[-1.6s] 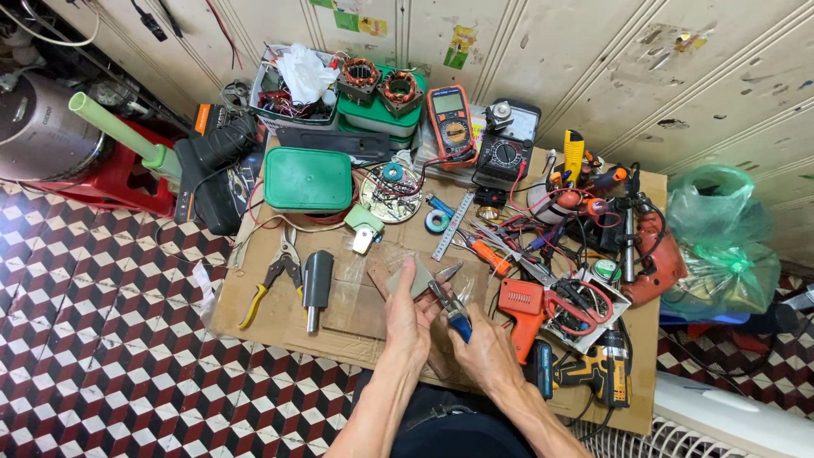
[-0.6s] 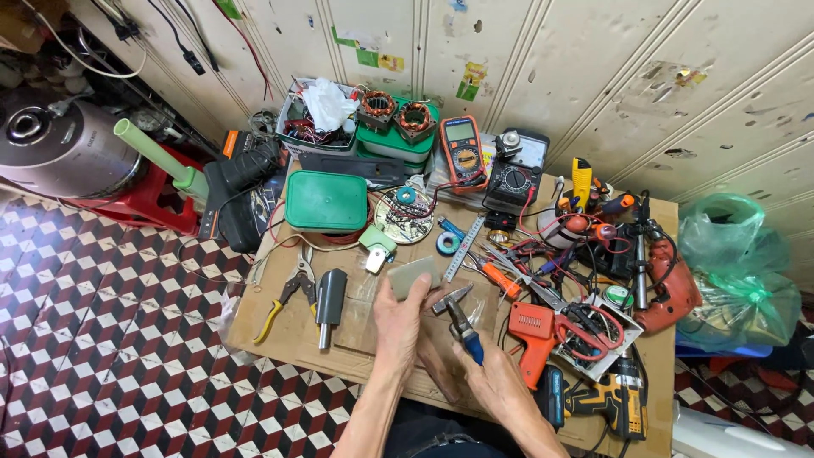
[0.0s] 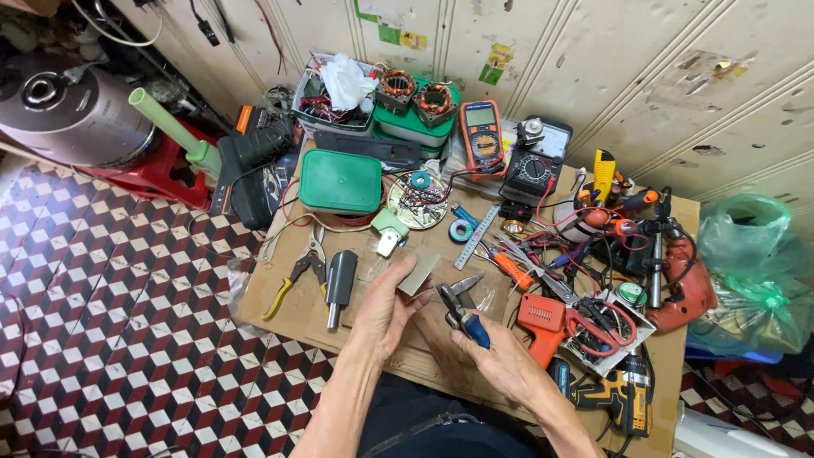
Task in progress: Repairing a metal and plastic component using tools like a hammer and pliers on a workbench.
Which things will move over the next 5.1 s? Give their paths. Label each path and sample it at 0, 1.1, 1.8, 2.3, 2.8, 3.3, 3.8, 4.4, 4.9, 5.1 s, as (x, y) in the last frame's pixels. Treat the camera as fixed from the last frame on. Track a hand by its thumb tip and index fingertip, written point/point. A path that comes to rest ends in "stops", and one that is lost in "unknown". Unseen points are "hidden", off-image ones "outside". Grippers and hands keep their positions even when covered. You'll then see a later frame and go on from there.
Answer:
small grey metal plate: (417, 271) (428, 277) (433, 277) (436, 289) (437, 285) (435, 284) (434, 284) (432, 293) (429, 305) (429, 305)
blue-handled pliers: (468, 323) (460, 331) (451, 333) (452, 343) (457, 339) (461, 334) (463, 335) (455, 342) (451, 351) (451, 352)
left hand: (408, 259)/(419, 261) (422, 265)/(428, 278) (411, 278)/(435, 284) (417, 283)/(440, 296) (424, 287)/(442, 289) (421, 286)/(436, 283) (423, 285)/(438, 282) (416, 285)/(434, 291) (414, 294)/(431, 303) (414, 295)/(432, 306)
right hand: (456, 336)/(463, 328) (450, 346)/(452, 323) (438, 344)/(456, 338) (443, 351)/(458, 339) (451, 351)/(462, 337) (452, 347)/(465, 342) (452, 343)/(467, 339) (444, 350)/(461, 340) (453, 365)/(467, 340) (451, 365)/(465, 344)

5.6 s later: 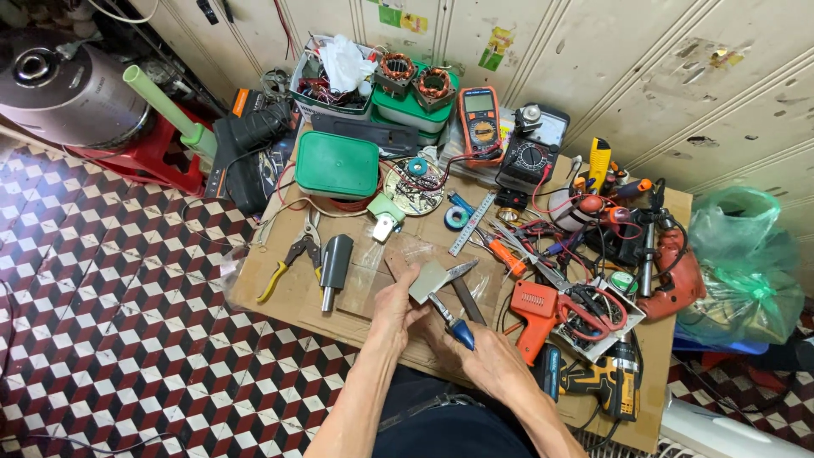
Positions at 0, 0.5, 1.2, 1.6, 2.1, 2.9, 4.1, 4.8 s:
blue-handled pliers: (457, 327) (466, 328) (475, 303) (464, 308) (463, 309) (448, 320) stops
left hand: (415, 266)/(424, 281) (408, 263)/(417, 278) (414, 249)/(420, 263) (415, 249)/(418, 262) (415, 249)/(417, 263) (409, 266)/(433, 278) (405, 269)/(420, 273) (407, 267)/(422, 273)
right hand: (448, 339)/(459, 342) (460, 343)/(474, 347) (465, 315)/(476, 323) (455, 320)/(459, 300) (454, 319)/(459, 296) (449, 337)/(464, 323) (440, 331)/(457, 320) (441, 325)/(458, 325)

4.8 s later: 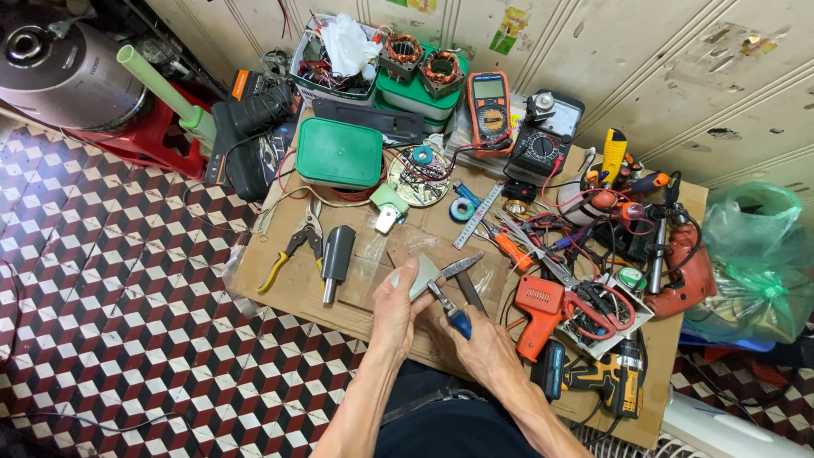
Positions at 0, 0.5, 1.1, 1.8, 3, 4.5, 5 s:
small grey metal plate: (420, 276) (408, 280) (407, 276) (447, 268) (448, 247) (461, 251) (459, 244)
blue-handled pliers: (454, 317) (442, 317) (443, 310) (478, 337) (482, 321) (491, 330) (488, 326)
left hand: (411, 262)/(427, 267) (399, 268)/(421, 277) (400, 259)/(419, 270) (440, 281)/(446, 273) (446, 257)/(462, 248) (470, 267)/(479, 264) (464, 261)/(478, 256)
right hand: (445, 322)/(463, 321) (445, 331)/(462, 315) (447, 320)/(460, 301) (477, 336)/(458, 373) (475, 325)/(448, 341) (487, 335)/(469, 367) (483, 332)/(454, 352)

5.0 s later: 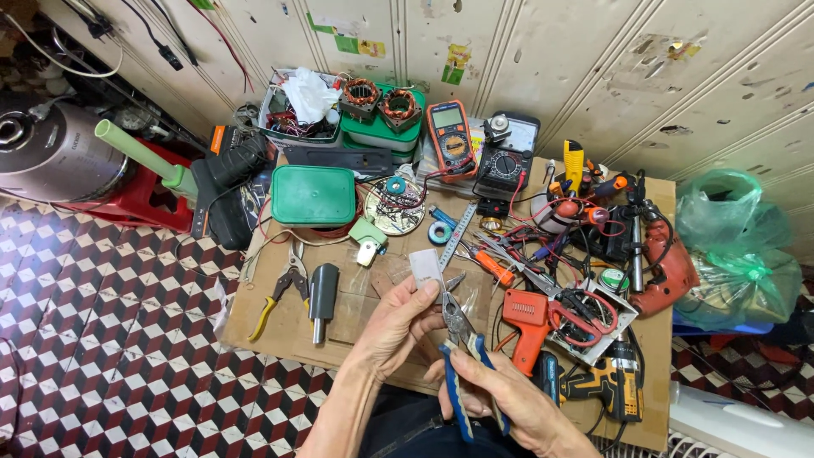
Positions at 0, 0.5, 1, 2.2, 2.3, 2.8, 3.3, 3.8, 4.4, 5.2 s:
small grey metal plate: (426, 270) (426, 272) (430, 279) (418, 276) (419, 277) (420, 281) (420, 280) (428, 289) (425, 286) (433, 293)
blue-handled pliers: (464, 346) (462, 340) (462, 347) (439, 356) (445, 343) (450, 335) (451, 337) (461, 343) (453, 371) (487, 298)
left hand: (432, 285)/(447, 278) (431, 287)/(445, 282) (436, 292)/(450, 288) (413, 279)/(422, 273) (416, 281)/(425, 272) (421, 283)/(428, 271) (423, 281)/(432, 274) (432, 290)/(444, 284) (422, 285)/(434, 277) (436, 313)/(438, 302)
right hand: (459, 352)/(435, 376) (453, 347)/(434, 368) (458, 349)/(443, 374) (425, 384)/(422, 412) (432, 354)/(424, 385) (443, 340)/(432, 355) (445, 339)/(430, 358) (452, 347)/(451, 371) (443, 389)/(433, 402) (471, 305)/(459, 304)

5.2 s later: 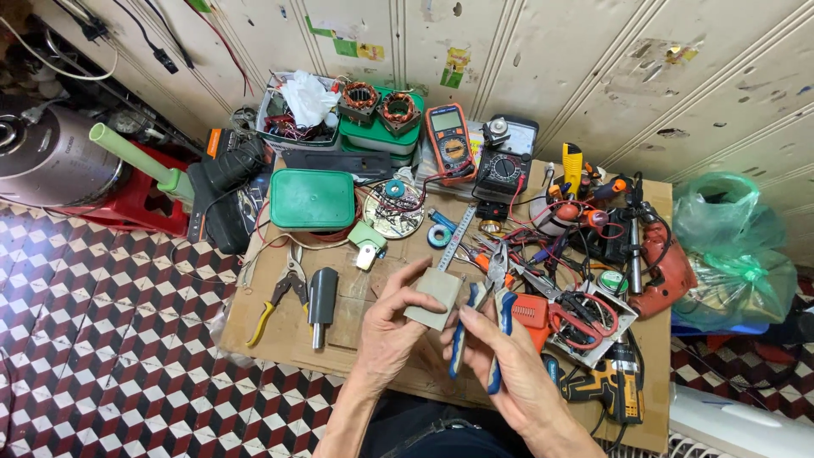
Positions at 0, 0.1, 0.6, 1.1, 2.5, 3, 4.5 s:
small grey metal plate: (434, 298) (432, 297) (433, 305) (408, 297) (410, 307) (411, 312) (395, 306)
blue-handled pliers: (488, 303) (490, 298) (482, 295) (462, 340) (451, 347) (452, 355) (443, 332)
left hand: (437, 317)/(439, 307) (434, 320)/(440, 307) (432, 311)/(438, 301) (405, 299)/(412, 286) (403, 306)/(430, 302) (403, 312)/(428, 308) (384, 303)/(392, 299)
right hand: (472, 310)/(461, 308) (461, 314)/(452, 302) (452, 320)/(456, 310) (452, 358)/(461, 358) (434, 358)/(447, 365) (434, 364)/(443, 371) (434, 345)/(442, 334)

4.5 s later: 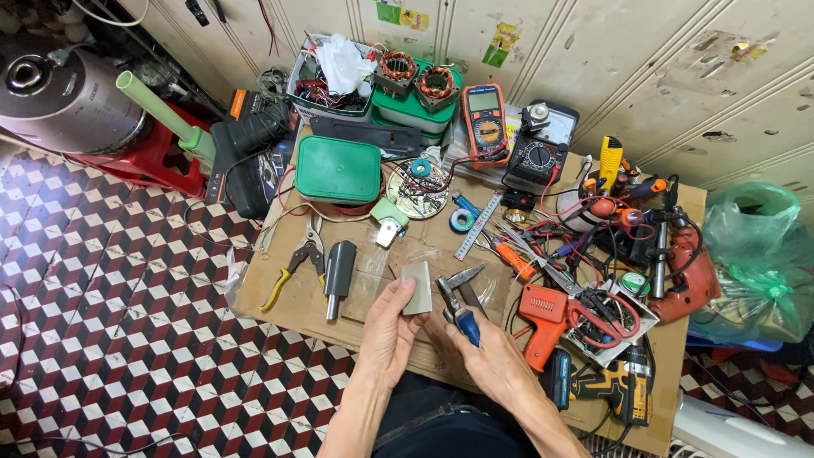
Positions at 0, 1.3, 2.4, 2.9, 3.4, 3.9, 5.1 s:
small grey metal plate: (416, 288) (436, 296) (448, 295) (426, 297) (409, 288) (413, 290) (406, 302)
blue-handled pliers: (462, 318) (473, 330) (504, 311) (497, 309) (495, 310) (484, 316) (467, 328)
left hand: (405, 284)/(413, 280) (429, 290)/(446, 287) (438, 306)/(449, 286) (435, 301)/(433, 283) (420, 292)/(421, 284) (419, 299)/(423, 285) (416, 310)/(417, 302)
right hand: (452, 330)/(460, 319) (453, 339)/(460, 355) (487, 319)/(484, 328) (482, 319)/(498, 336) (497, 328)/(493, 289) (474, 333)/(496, 345) (454, 348)/(463, 344)

